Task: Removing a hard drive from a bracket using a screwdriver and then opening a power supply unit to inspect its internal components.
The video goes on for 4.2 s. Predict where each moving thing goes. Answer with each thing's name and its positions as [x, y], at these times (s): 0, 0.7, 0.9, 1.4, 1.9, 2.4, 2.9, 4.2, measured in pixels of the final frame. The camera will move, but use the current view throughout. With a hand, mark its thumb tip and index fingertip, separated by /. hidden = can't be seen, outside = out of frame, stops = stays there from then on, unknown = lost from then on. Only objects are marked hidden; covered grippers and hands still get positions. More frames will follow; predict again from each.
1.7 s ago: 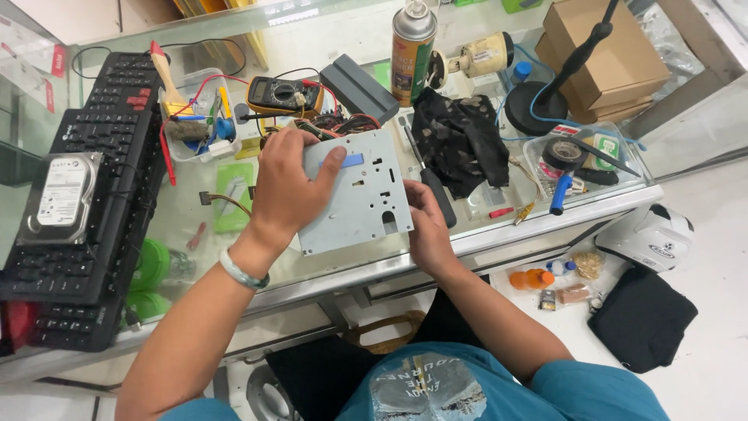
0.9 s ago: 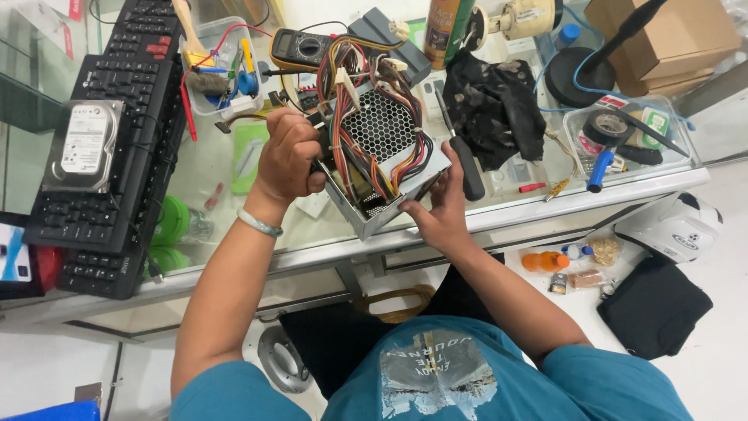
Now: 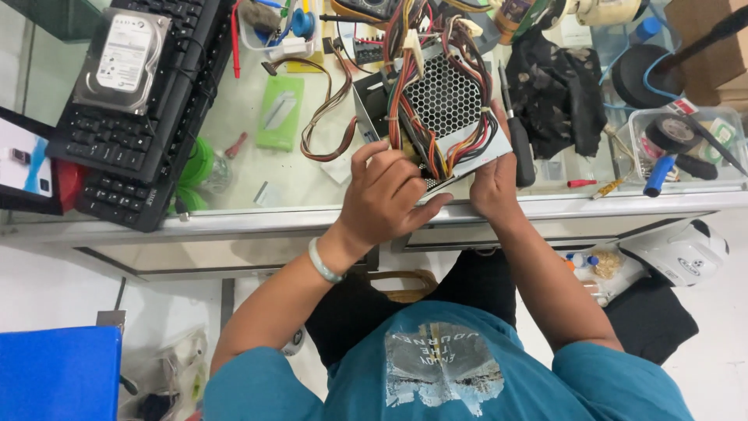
gray metal power supply cover with blue tab: [380, 129] [376, 119] [378, 114] [379, 142] [379, 146] [381, 150] [377, 145] [379, 107]
left hand: [450, 196]/[419, 193] [437, 197]/[408, 201] [434, 199]/[406, 200] [352, 70]/[350, 46] [365, 100]/[385, 67] [355, 91]/[383, 61] [369, 84]/[384, 60] [436, 171]/[398, 186]
right hand: [494, 161]/[498, 104] [498, 157]/[494, 106] [495, 160]/[494, 108] [490, 64]/[477, 54] [453, 72]/[444, 67] [458, 79]/[454, 57] [467, 63]/[453, 57] [446, 195]/[450, 170]

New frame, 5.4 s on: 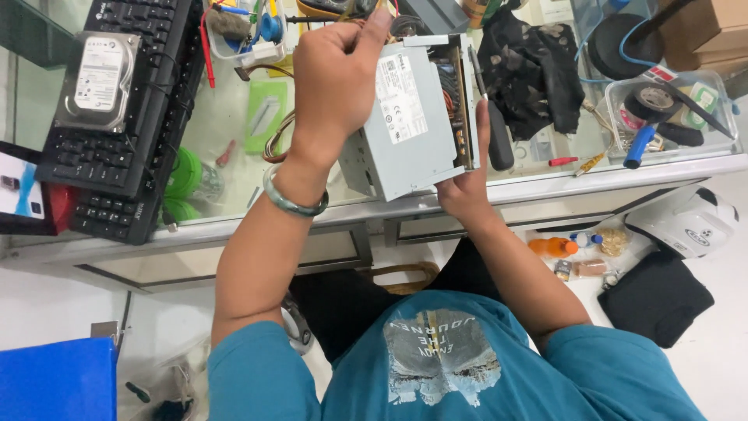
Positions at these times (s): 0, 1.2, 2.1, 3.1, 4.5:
power supply unit with colored cables: [411, 117] [409, 108] [402, 107] [414, 122] [388, 124]
gray metal power supply cover with blue tab: [403, 119] [397, 96] [388, 95] [412, 114] [391, 116]
left hand: [385, 12]/[344, 72] [426, 155]/[448, 151] [431, 144]/[457, 141] [388, 219]/[345, 116] [335, 121]/[319, 99]
right hand: [436, 166]/[487, 104] [471, 164]/[474, 125] [471, 161]/[472, 120] [479, 147]/[468, 127] [401, 208]/[412, 166]

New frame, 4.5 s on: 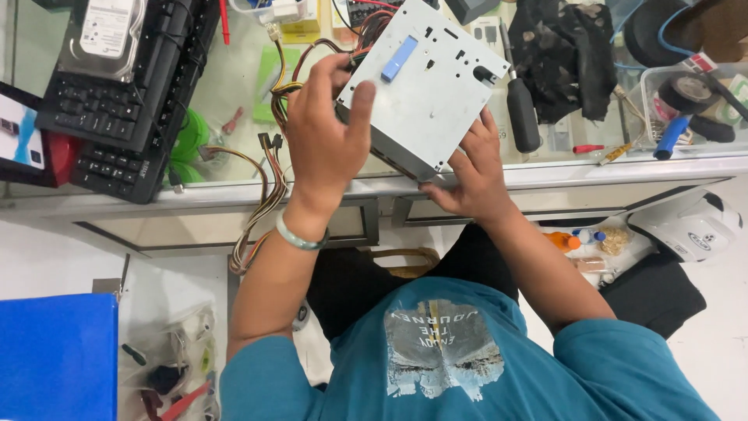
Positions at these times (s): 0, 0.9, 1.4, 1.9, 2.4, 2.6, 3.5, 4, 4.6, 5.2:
left hand: [367, 85]/[349, 62] [352, 58]/[356, 46] [347, 56]/[345, 37] [390, 0]/[351, 38] outside/[351, 27] [378, 1]/[353, 34] [353, 42]/[316, 83] [351, 46]/[363, 64] outside/[339, 28] [376, 24]/[379, 31]
right hand: [423, 187]/[437, 143] [411, 179]/[424, 159] [416, 178]/[421, 145] [481, 121]/[461, 114] [443, 155]/[457, 80] [438, 159]/[458, 79] [405, 199]/[416, 146] [398, 175]/[419, 140] [467, 131]/[446, 83] [448, 156]/[454, 95]

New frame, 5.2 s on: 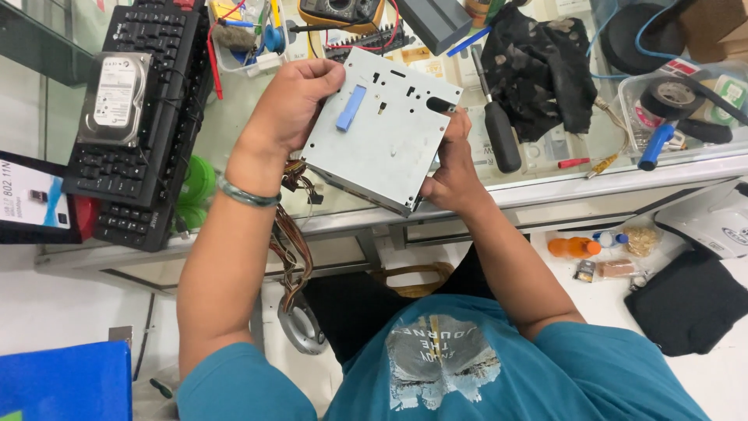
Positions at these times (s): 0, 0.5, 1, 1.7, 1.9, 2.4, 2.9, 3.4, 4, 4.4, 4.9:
power supply unit with colored cables: [380, 131] [376, 132] [378, 132] [381, 129] [382, 128] [383, 134] [380, 128] [379, 140] [399, 137] [404, 138] [378, 163]
gray metal power supply cover with blue tab: [381, 126] [377, 129] [380, 128] [382, 123] [382, 122] [385, 126] [382, 113] [384, 123] [384, 69] [400, 50] [378, 140]
left hand: [346, 71]/[350, 76] [334, 74]/[346, 76] [319, 94]/[293, 136] [317, 118]/[331, 125] [313, 124]/[329, 127] [315, 130]/[327, 131] [446, 235]/[441, 219] [442, 228]/[421, 213] [416, 188]/[381, 175] [421, 167]/[370, 151] [316, 54]/[322, 56]
right hand: [422, 189]/[425, 128] [401, 173]/[421, 128] [401, 229]/[401, 187] [390, 208]/[408, 193] [390, 207]/[409, 193] [390, 224]/[407, 189] [438, 187]/[413, 171] [422, 220]/[407, 206] [422, 207]/[413, 210] [418, 208]/[411, 189] [445, 91]/[425, 142]

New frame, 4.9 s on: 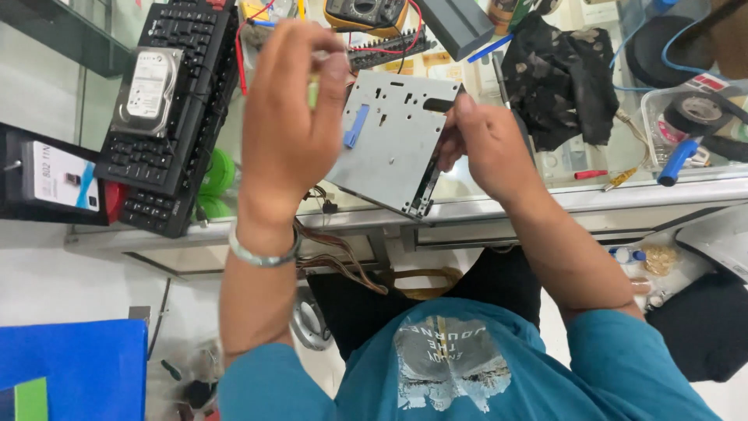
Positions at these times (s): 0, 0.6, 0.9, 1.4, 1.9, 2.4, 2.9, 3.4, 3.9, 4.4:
power supply unit with colored cables: [392, 152] [392, 152] [392, 152] [392, 152] [392, 152] [392, 152] [392, 152] [394, 155] [376, 135] [349, 147]
gray metal power supply cover with blue tab: [392, 140] [395, 132] [430, 125] [469, 114] [440, 83] [450, 89] [452, 90] [453, 89] [452, 87] [462, 89]
left hand: [336, 55]/[342, 57] [306, 157]/[321, 144] [357, 116]/[365, 101] [431, 83]/[430, 87] [495, 121]/[496, 119] [356, 189]/[342, 166] [343, 203]/[308, 171] [304, 203]/[291, 165] [253, 107]/[278, 81] [300, 158]/[273, 107]
right hand: [459, 96]/[438, 144] [440, 115]/[432, 96] [483, 94]/[456, 78] [530, 70]/[487, 99] [460, 172]/[529, 112] [457, 177]/[520, 102] [448, 179]/[512, 95] [434, 185]/[517, 93] [414, 179]/[488, 116] [508, 143]/[530, 118]

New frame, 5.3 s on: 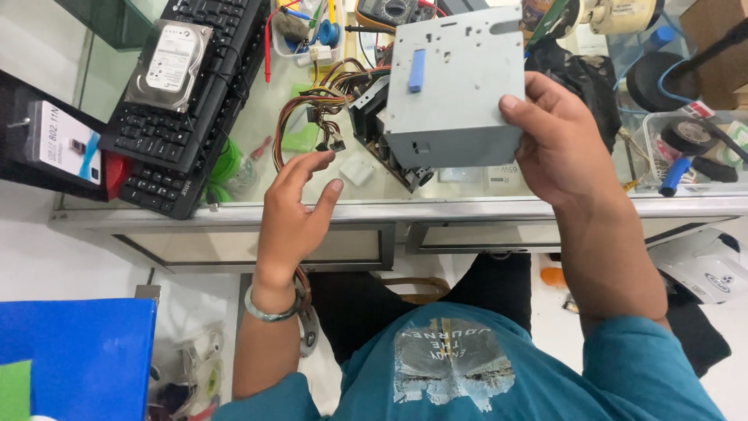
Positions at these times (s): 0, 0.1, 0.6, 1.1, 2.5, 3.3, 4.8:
power supply unit with colored cables: [392, 134] [392, 134] [392, 134] [392, 134] [411, 145] [397, 154] [408, 139]
gray metal power supply cover with blue tab: [453, 88] [440, 86] [379, 96] [377, 107] [390, 69] [392, 59] [392, 59]
left hand: [337, 181]/[334, 156] [336, 178]/[330, 150] [397, 208]/[327, 157] [378, 178]/[341, 152] [327, 141]/[291, 92] [290, 223]/[274, 222] [380, 195]/[344, 153]
right hand: [509, 99]/[499, 85] [485, 95]/[473, 72] [321, 162]/[361, 139] [488, 133]/[518, 95] [376, 242]/[383, 200] [475, 181]/[476, 165] [441, 179]/[457, 161]

